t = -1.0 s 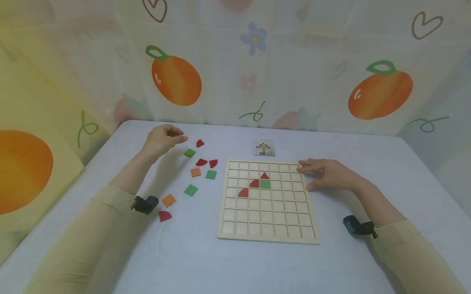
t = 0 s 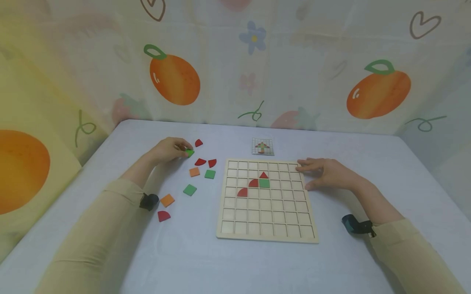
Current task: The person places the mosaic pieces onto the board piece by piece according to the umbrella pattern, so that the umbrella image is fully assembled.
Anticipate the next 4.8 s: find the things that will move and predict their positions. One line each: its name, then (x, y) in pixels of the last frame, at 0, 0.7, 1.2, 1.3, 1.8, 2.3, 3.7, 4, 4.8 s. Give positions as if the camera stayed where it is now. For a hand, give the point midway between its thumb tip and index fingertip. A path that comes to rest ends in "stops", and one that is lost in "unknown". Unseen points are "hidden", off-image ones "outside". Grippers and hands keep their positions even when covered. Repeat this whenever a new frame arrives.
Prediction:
light green square tile: (189, 153) (186, 153) (187, 154) (188, 152) (203, 154) (222, 161) (253, 192) stops
left hand: (187, 151) (184, 153) (184, 151) (185, 149) (200, 152) (219, 158) (249, 187) stops

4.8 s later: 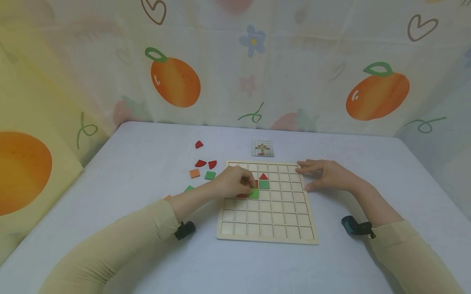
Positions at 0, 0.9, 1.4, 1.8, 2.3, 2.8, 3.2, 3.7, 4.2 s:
left hand: (249, 190) (249, 188) (231, 167) (203, 159) (190, 166) (191, 170) stops

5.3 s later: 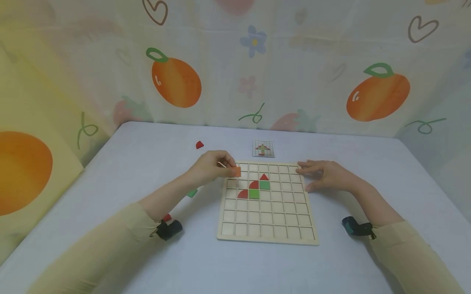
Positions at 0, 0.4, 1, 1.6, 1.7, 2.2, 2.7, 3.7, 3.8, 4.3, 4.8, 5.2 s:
orange square tile: (235, 171) (256, 183) (266, 192) stops
left hand: (232, 171) (251, 180) (262, 191) (261, 192) (261, 192) (261, 192) (261, 192) (226, 164) (222, 163) (208, 166) (207, 173) (207, 175)

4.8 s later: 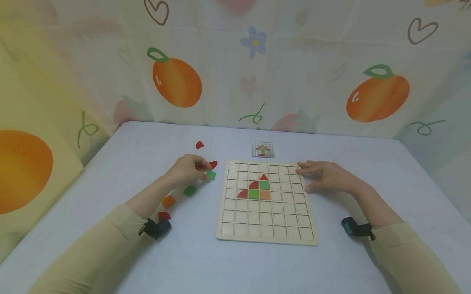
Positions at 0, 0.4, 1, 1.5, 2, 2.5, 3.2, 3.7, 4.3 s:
green square tile: (211, 176) (211, 176) (210, 175) (216, 174) (236, 178) (260, 186) (276, 194) stops
left hand: (207, 173) (206, 175) (206, 175) (211, 171) (231, 176) (253, 184) (271, 192) stops

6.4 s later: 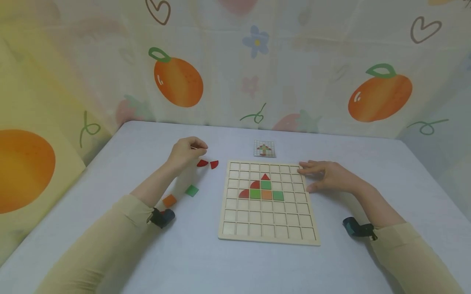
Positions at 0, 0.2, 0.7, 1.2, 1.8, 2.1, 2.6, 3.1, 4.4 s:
red quarter-circle tile: (202, 163) (202, 163) (202, 163) (203, 163) (203, 165) (204, 165) (222, 165) (248, 172) (277, 185)
left hand: (203, 149) (199, 149) (200, 160) (199, 164) (200, 164) (203, 160) (221, 161) (244, 168) (272, 181)

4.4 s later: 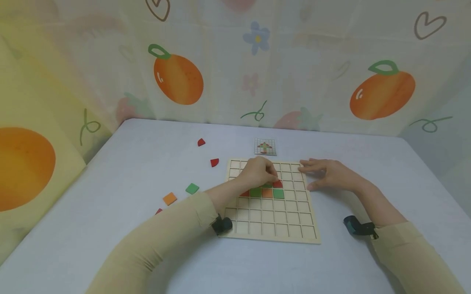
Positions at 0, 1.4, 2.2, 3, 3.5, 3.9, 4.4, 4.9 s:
left hand: (272, 179) (272, 180) (233, 134) (198, 132) (198, 140) stops

